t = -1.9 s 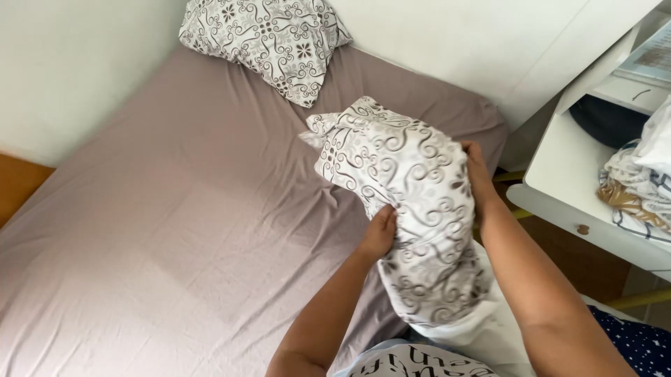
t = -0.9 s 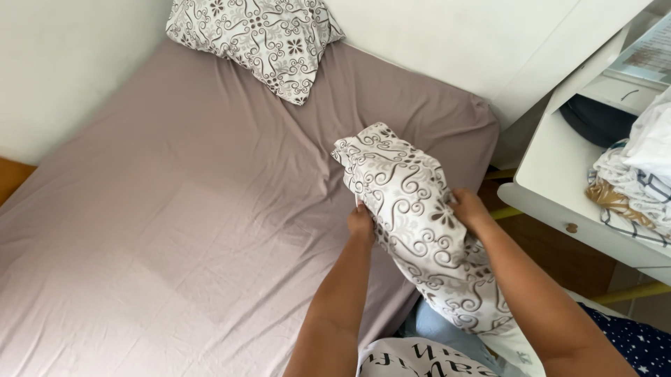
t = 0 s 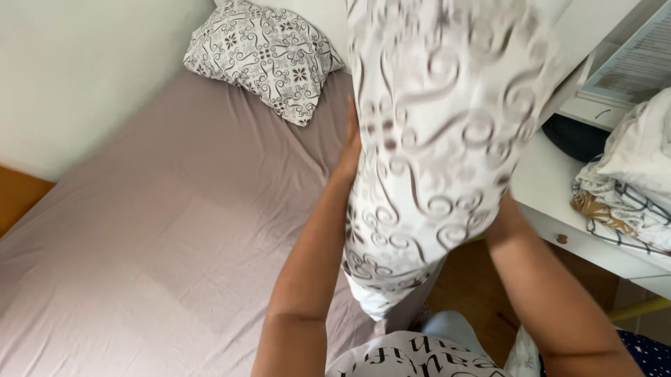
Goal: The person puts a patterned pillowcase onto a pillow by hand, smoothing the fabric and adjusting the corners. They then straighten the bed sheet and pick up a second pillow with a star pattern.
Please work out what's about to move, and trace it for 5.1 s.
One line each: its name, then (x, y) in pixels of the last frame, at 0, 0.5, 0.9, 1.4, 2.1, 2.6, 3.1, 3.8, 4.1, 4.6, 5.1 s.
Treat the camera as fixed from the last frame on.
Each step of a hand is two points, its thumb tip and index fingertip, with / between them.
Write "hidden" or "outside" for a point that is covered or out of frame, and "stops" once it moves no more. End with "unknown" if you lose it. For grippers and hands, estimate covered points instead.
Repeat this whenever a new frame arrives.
patterned pillowcase: (435, 136) (438, 174) (415, 185) (406, 208) (439, 228) (424, 224) (426, 201) (406, 184) (394, 181) (411, 184) (455, 158)
white pillow with green logos: (380, 298) (373, 287) (372, 287) (381, 299) (379, 288) (377, 294) (384, 287) (383, 287) (383, 287) (393, 289) (378, 282)
left hand: (370, 122)/(352, 96) (349, 143)/(361, 135) (335, 149)/(347, 142) (338, 166)/(351, 163) (371, 168)/(380, 165) (350, 174)/(350, 170) (356, 171)/(359, 163) (379, 170)/(360, 159) (334, 157)/(332, 158) (375, 197)/(366, 184) (357, 156)/(352, 123)
right hand: (470, 210)/(470, 207) (488, 222)/(487, 219) (443, 184)/(442, 183) (449, 192)/(448, 192) (444, 170)/(438, 167) (461, 194)/(455, 189) (471, 169)/(472, 172) (426, 152)/(429, 154) (408, 197)/(412, 196) (436, 180)/(447, 164) (518, 189)/(498, 165)

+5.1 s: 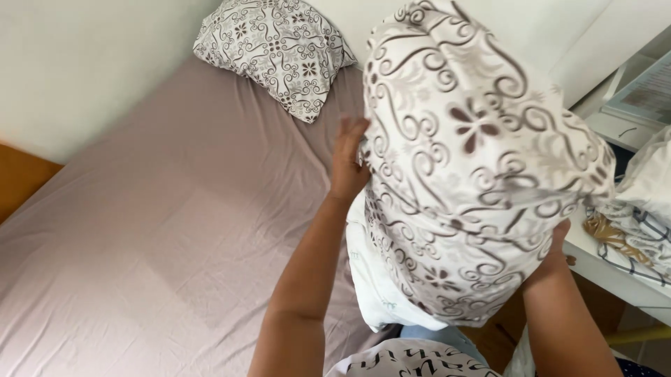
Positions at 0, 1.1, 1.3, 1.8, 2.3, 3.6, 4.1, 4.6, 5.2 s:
patterned pillowcase: (467, 162) (407, 190) (413, 192) (415, 205) (439, 198) (450, 220) (442, 207) (439, 188) (409, 160)
white pillow with green logos: (380, 283) (390, 289) (393, 291) (388, 290) (390, 278) (389, 287) (396, 276) (399, 270) (396, 268)
left hand: (366, 154)/(364, 120) (357, 172)/(359, 176) (362, 195)/(366, 192) (337, 176)/(352, 175) (356, 172)/(370, 168) (381, 185)/(375, 189) (394, 167)/(383, 168) (404, 176)/(376, 173) (417, 202)/(414, 199)
right hand: (530, 199)/(510, 172) (461, 193)/(461, 181) (451, 166)/(447, 166) (442, 178)/(442, 166) (446, 186)/(444, 173) (479, 193)/(472, 189) (490, 192)/(492, 177) (478, 226)/(504, 201) (446, 178)/(453, 165)

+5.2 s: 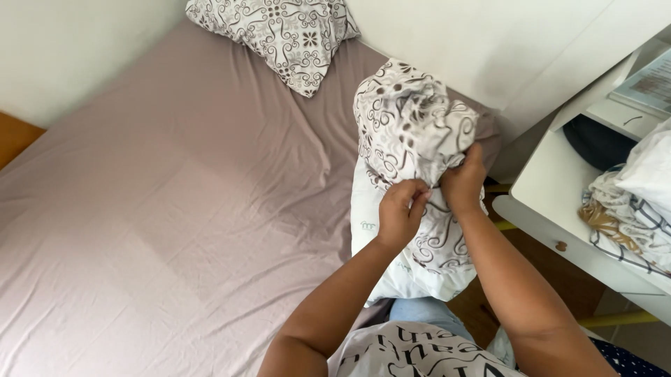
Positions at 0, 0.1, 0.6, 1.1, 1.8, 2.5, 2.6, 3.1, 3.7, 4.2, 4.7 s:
patterned pillowcase: (416, 147) (415, 149) (418, 170) (428, 167) (430, 169) (440, 174) (441, 175) (442, 181) (457, 193) (442, 204) (445, 218)
white pillow with green logos: (396, 257) (395, 260) (390, 265) (391, 273) (393, 263) (392, 264) (392, 263) (391, 257) (397, 258) (383, 258) (380, 267)
left hand: (424, 192)/(421, 188) (421, 195)/(417, 192) (389, 163)/(365, 160) (381, 156)/(361, 140) (396, 168)/(382, 149) (379, 162)/(384, 163) (394, 172)/(390, 166) (420, 160)/(401, 168) (426, 208)/(421, 189) (391, 128)/(370, 123) (420, 199)/(390, 171)
right hand: (453, 167)/(462, 154) (448, 160)/(458, 146) (445, 165)/(444, 156) (434, 236)/(442, 230) (432, 175)/(442, 170) (445, 201)/(467, 185) (453, 190)/(460, 188) (440, 221)/(448, 222) (464, 168)/(484, 144) (486, 206)/(468, 187) (444, 189)/(444, 149)

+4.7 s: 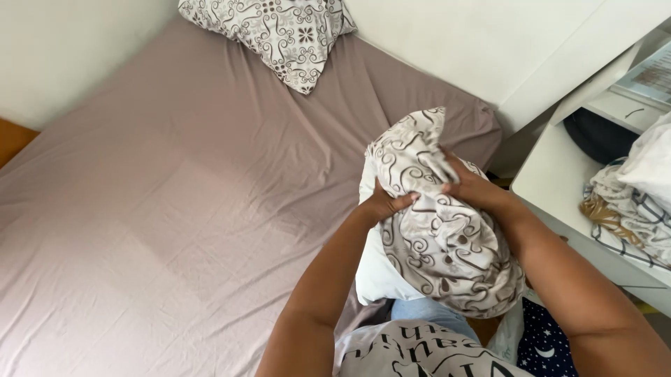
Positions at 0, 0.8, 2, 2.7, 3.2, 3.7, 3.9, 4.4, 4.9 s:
patterned pillowcase: (442, 215) (450, 143) (349, 134) (352, 139) (368, 141) (349, 154) (349, 148) (343, 135) (388, 140)
white pillow with green logos: (380, 267) (393, 247) (383, 236) (397, 256) (400, 255) (397, 256) (400, 247) (396, 227) (402, 261)
left hand: (417, 196)/(385, 169) (389, 114)/(381, 100) (382, 209)/(350, 182) (348, 194)/(339, 159) (384, 201)/(390, 176) (343, 224)/(344, 211) (365, 209)/(350, 177) (320, 195)/(337, 172) (380, 188)/(381, 161)
right hand: (440, 186)/(438, 146) (479, 172)/(478, 160) (407, 194)/(407, 181) (382, 186)/(404, 164) (378, 193)/(382, 165) (417, 194)/(411, 187) (451, 186)/(480, 185) (453, 151)/(453, 142) (387, 220)/(396, 187)

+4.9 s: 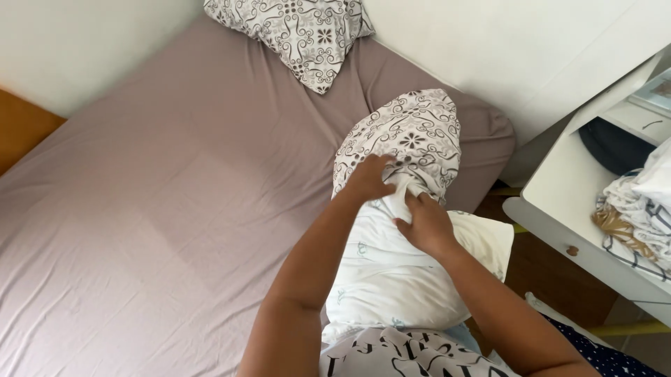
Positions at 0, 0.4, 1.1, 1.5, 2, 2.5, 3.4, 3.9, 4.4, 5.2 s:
patterned pillowcase: (404, 141) (405, 137) (409, 165) (417, 106) (353, 123) (355, 121) (361, 114) (383, 120) (364, 97) (362, 104)
white pillow with green logos: (409, 262) (418, 261) (421, 287) (453, 252) (448, 218) (423, 229) (421, 217) (450, 207) (401, 216) (377, 220)
left hand: (392, 188)/(395, 161) (406, 185)/(407, 161) (440, 235)/(445, 223) (432, 213)/(430, 180) (389, 193)/(385, 158) (391, 190)/(392, 169) (351, 178)/(344, 159) (399, 204)/(401, 190) (388, 129)/(394, 110) (346, 145)/(348, 137)
right hand: (397, 221)/(408, 189) (416, 220)/(438, 183) (431, 228)/(452, 220) (455, 168)/(478, 154) (402, 200)/(399, 167) (422, 249)/(427, 191) (433, 162)/(433, 149) (432, 161)/(436, 149) (407, 173)/(419, 153) (399, 212)/(398, 170)

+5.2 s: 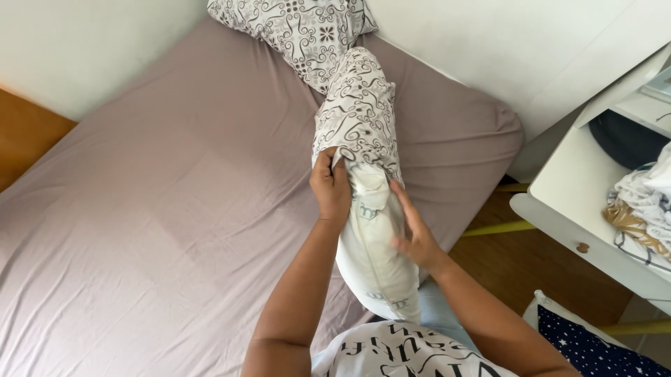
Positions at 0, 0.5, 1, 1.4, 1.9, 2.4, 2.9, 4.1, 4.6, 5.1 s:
patterned pillowcase: (356, 115) (380, 111) (376, 131) (374, 139) (371, 135) (375, 129) (370, 133) (384, 122) (372, 112) (368, 105)
white pillow with green logos: (375, 236) (409, 228) (384, 219) (389, 249) (396, 247) (408, 234) (406, 240) (436, 234) (441, 172) (475, 121)
left hand: (342, 158)/(344, 150) (406, 161)/(414, 142) (312, 232)/(312, 218) (358, 216)/(367, 211) (398, 195)/(402, 182) (413, 175)/(407, 156) (420, 161)/(419, 148) (405, 144)/(414, 131) (403, 142)/(410, 117) (420, 146)/(417, 118)
right hand: (397, 228)/(396, 183) (416, 211)/(425, 187) (386, 236)/(373, 217) (409, 248)/(413, 230) (425, 223)/(428, 218) (424, 195)/(426, 185) (418, 188)/(426, 169) (452, 308)/(467, 244) (456, 172)/(472, 155) (487, 138)/(516, 107)

